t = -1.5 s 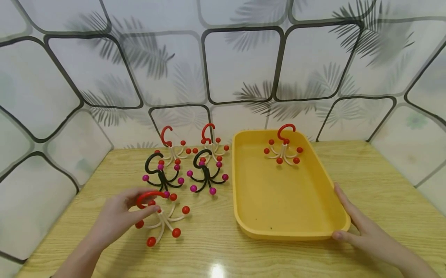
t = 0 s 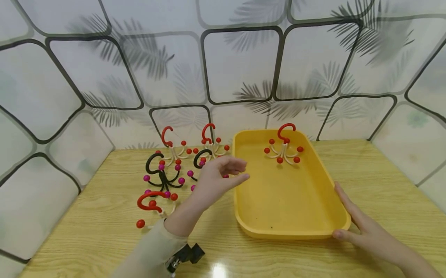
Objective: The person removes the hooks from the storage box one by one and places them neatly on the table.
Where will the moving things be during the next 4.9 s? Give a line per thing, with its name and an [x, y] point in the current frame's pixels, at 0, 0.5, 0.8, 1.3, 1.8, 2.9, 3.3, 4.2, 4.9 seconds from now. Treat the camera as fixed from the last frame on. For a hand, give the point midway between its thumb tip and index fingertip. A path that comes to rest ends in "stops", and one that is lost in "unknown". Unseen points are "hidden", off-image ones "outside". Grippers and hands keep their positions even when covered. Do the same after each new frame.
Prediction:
cream multi-prong hook with red handle and red ball tips: [284, 145] [284, 145] [284, 145] [288, 144] [288, 145] [287, 145] [287, 145] [289, 151] [290, 163]
left hand: [248, 171] [266, 160] [275, 154] [282, 145] [286, 138] [283, 135] [288, 136] [294, 141] [294, 142]

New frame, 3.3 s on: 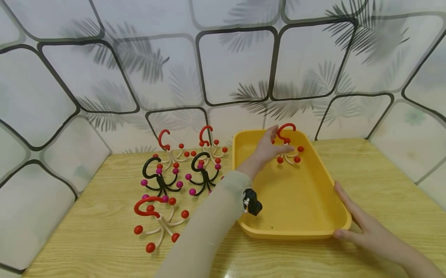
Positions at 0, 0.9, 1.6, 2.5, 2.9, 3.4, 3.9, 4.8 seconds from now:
cream multi-prong hook with red handle and red ball tips: [285, 145] [287, 151] [289, 164] [255, 178] [218, 195] [202, 205] [204, 209] [209, 214]
left hand: [286, 136] [292, 141] [292, 143] [257, 156] [216, 176] [195, 186] [197, 194] [202, 204]

